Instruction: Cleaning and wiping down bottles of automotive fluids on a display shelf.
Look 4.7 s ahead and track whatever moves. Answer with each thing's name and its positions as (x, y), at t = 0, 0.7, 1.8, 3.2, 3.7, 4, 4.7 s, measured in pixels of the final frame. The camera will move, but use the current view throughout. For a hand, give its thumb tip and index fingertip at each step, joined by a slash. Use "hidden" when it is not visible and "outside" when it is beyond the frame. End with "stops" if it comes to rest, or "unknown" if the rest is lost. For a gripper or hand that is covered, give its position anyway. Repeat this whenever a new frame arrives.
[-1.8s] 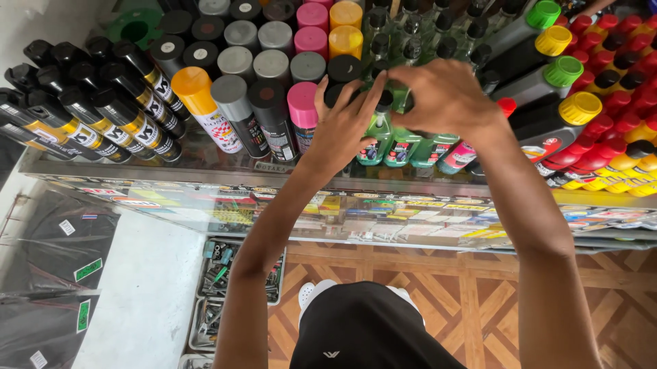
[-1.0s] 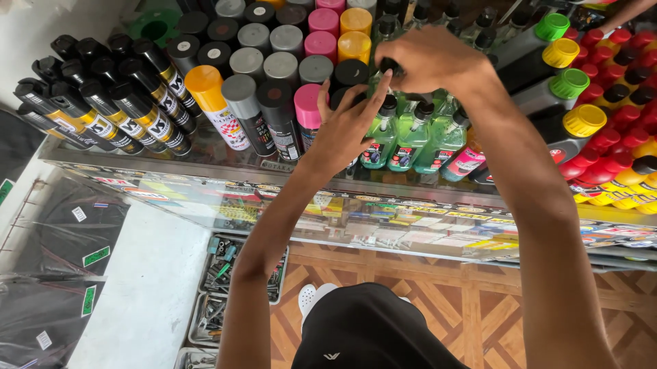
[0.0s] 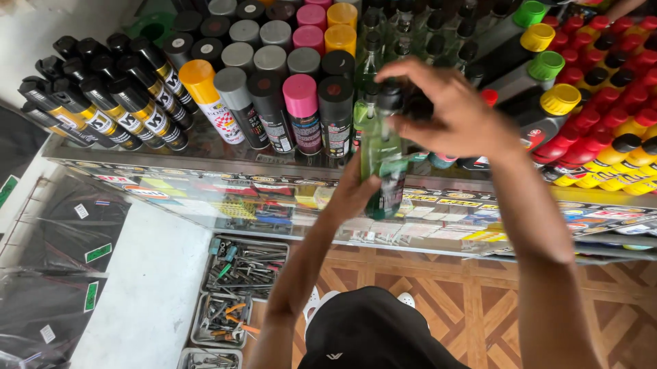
green fluid bottle with black cap: (384, 159) (376, 197) (362, 205) (367, 204) (358, 200) (378, 208) (368, 203)
small dark wiping cloth: (416, 106) (392, 192) (375, 235) (387, 213) (372, 238) (396, 208) (381, 249)
left hand: (378, 179)/(386, 143) (369, 202)/(368, 178) (373, 211)/(357, 187) (380, 217)/(358, 186) (365, 207)/(347, 183) (375, 212)/(366, 189) (379, 213)/(357, 182)
right hand: (391, 119)/(384, 82) (369, 236)/(378, 198) (357, 280)/(378, 228) (367, 258)/(387, 196) (364, 279)/(374, 221) (379, 245)/(394, 176) (361, 250)/(395, 211)

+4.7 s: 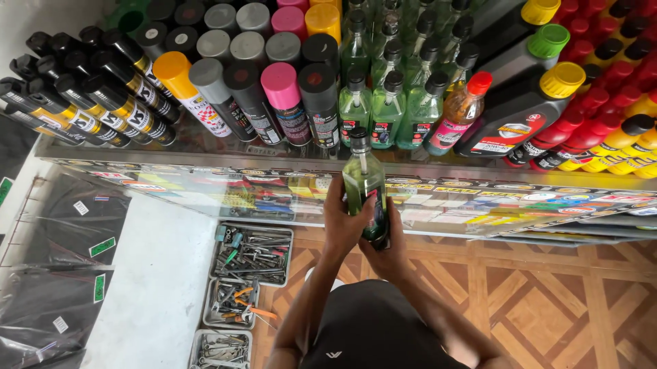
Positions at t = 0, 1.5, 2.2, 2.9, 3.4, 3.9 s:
green fluid bottle with black cap: (365, 191) (362, 192) (352, 190) (353, 201) (361, 195) (374, 208)
small dark wiping cloth: (380, 238) (381, 248) (377, 233) (402, 204) (378, 187) (405, 174)
left hand: (377, 201)/(354, 169) (374, 207)/(346, 168) (364, 197)/(343, 172) (366, 212)/(349, 192) (376, 220)/(360, 190) (384, 216)/(369, 191)
right hand: (359, 239)/(395, 199) (359, 244)/(397, 206) (364, 231)/(373, 200) (399, 214)/(407, 191) (352, 221)/(373, 179) (400, 185)/(396, 161)

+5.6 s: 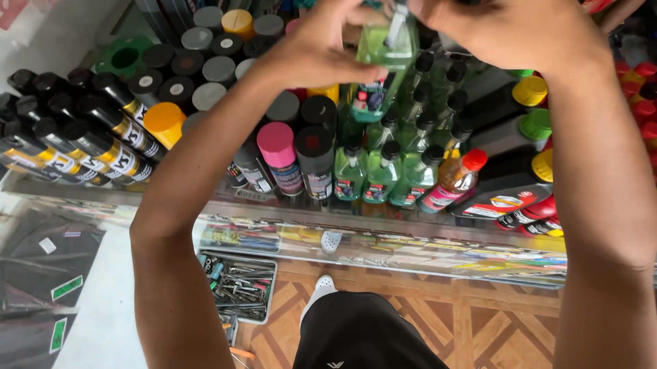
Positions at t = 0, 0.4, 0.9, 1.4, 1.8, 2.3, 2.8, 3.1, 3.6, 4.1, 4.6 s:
green fluid bottle with black cap: (382, 67) (367, 90) (351, 122) (353, 133) (351, 131) stops
green fluid bottle with black cap: (350, 102) (350, 102) (350, 102) (350, 102) (350, 102) (350, 102) (355, 97) (365, 65) (366, 73) (342, 264) (354, 312)
small dark wiping cloth: hidden (411, 44) (375, 96) (370, 116) (369, 111) (371, 78) (371, 77) (395, 11) (417, 18) (411, 268) (468, 340)
left hand: (372, 83)/(389, 14) (364, 112)/(380, 61) (348, 127)/(364, 78) (353, 129)/(364, 95) (353, 126)/(361, 93) (350, 87)/(349, 66) (349, 78)/(350, 56) (362, 62)/(358, 31) (380, 127)/(364, 51) (364, 286)/(348, 252) (379, 329)/(362, 289)
right hand: (422, 16)/(439, 18) (399, 71)/(379, 40) (374, 115)/(358, 101) (369, 131)/(368, 118) (367, 127)/(365, 116) (378, 99)/(360, 75) (371, 95)/(363, 80) (371, 39)/(390, 22) (394, 31)/(405, 4) (406, 264)/(406, 245) (455, 335)/(459, 333)

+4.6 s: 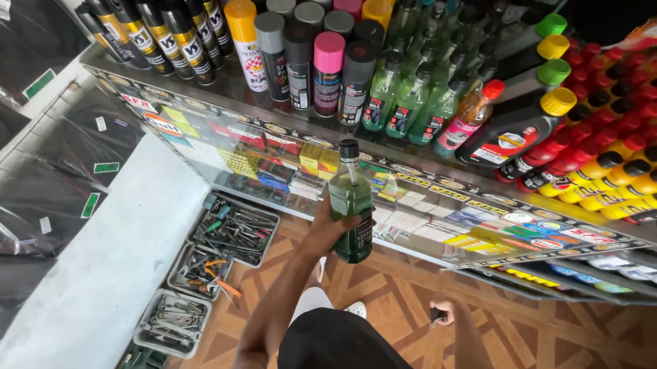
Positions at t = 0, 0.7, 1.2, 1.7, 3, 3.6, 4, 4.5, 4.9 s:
green fluid bottle with black cap: (351, 209) (316, 197) (271, 157) (281, 164) (360, 185) (369, 186) (351, 188) (352, 180) (370, 186)
small dark wiping cloth: (438, 315) (370, 193) (323, 178) (333, 179) (370, 167) (380, 169) (367, 213) (357, 208) (375, 194)
left hand: (369, 222)/(363, 193) (337, 199)/(338, 187) (303, 160)/(309, 162) (309, 178)/(319, 168) (346, 181)/(359, 180) (372, 172)/(359, 167) (365, 192)/(345, 166) (343, 186)/(345, 166) (360, 196)/(360, 175)
right hand: (427, 307)/(431, 308) (378, 205)/(380, 181) (298, 207)/(325, 165) (295, 231)/(327, 185) (340, 224)/(350, 178) (345, 224)/(375, 173) (343, 265)/(365, 216) (336, 269)/(351, 222) (353, 218)/(382, 164)

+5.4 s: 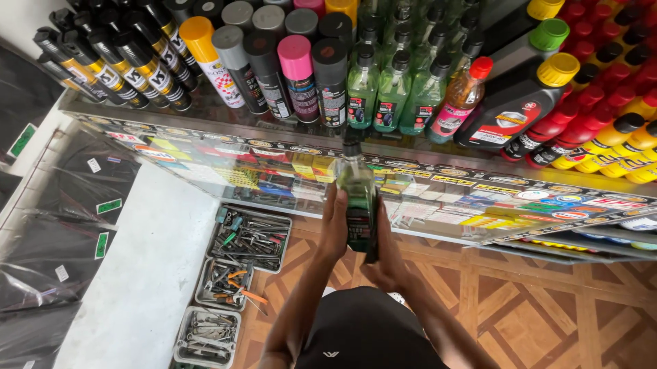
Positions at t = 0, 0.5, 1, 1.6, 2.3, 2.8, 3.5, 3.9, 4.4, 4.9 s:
green fluid bottle with black cap: (357, 200) (346, 190) (372, 187) (347, 184) (337, 181) (361, 182) (365, 192) (379, 199) (351, 188) (375, 201)
small dark wiping cloth: (373, 231) (365, 218) (382, 220) (361, 206) (360, 207) (375, 229) (379, 200) (397, 204) (371, 224) (391, 192)
left hand: (350, 185)/(347, 167) (355, 193)/(343, 170) (380, 189)/(372, 167) (337, 185)/(331, 164) (335, 181)/(332, 168) (372, 200)/(351, 168) (369, 210)/(351, 178) (369, 209)/(360, 175) (378, 206)/(338, 170) (380, 217)/(367, 183)
right hand: (358, 264)/(381, 202) (355, 261)/(359, 217) (387, 222)/(398, 188) (361, 234)/(359, 206) (358, 232)/(364, 194) (379, 229)/(389, 195) (366, 242)/(375, 203) (384, 232)/(399, 179) (368, 256)/(376, 222) (388, 211)/(387, 160)

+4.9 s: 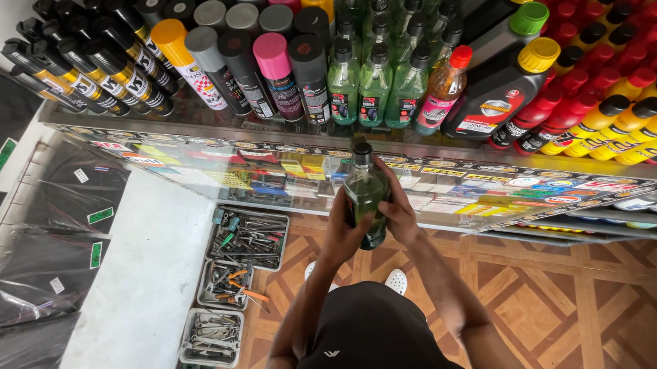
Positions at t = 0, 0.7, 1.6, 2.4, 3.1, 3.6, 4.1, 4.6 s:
green fluid bottle with black cap: (366, 199) (345, 191) (368, 212) (368, 214) (362, 214) (367, 215) (370, 215) (365, 218)
small dark wiping cloth: (382, 190) (365, 231) (362, 178) (382, 196) (385, 185) (387, 206) (391, 188) (380, 199)
left hand: (373, 215)/(358, 181) (358, 206)/(339, 184) (381, 228)/(364, 199) (383, 229)/(366, 193) (375, 226)/(361, 203) (370, 225)/(360, 202) (380, 228)/(363, 201) (377, 235)/(362, 201)
right hand: (379, 209)/(377, 158) (368, 221)/(360, 222) (363, 193)/(372, 150) (366, 192)/(366, 186) (401, 196)/(386, 181) (376, 217)/(379, 186) (380, 195)/(384, 177) (371, 192)/(372, 187)

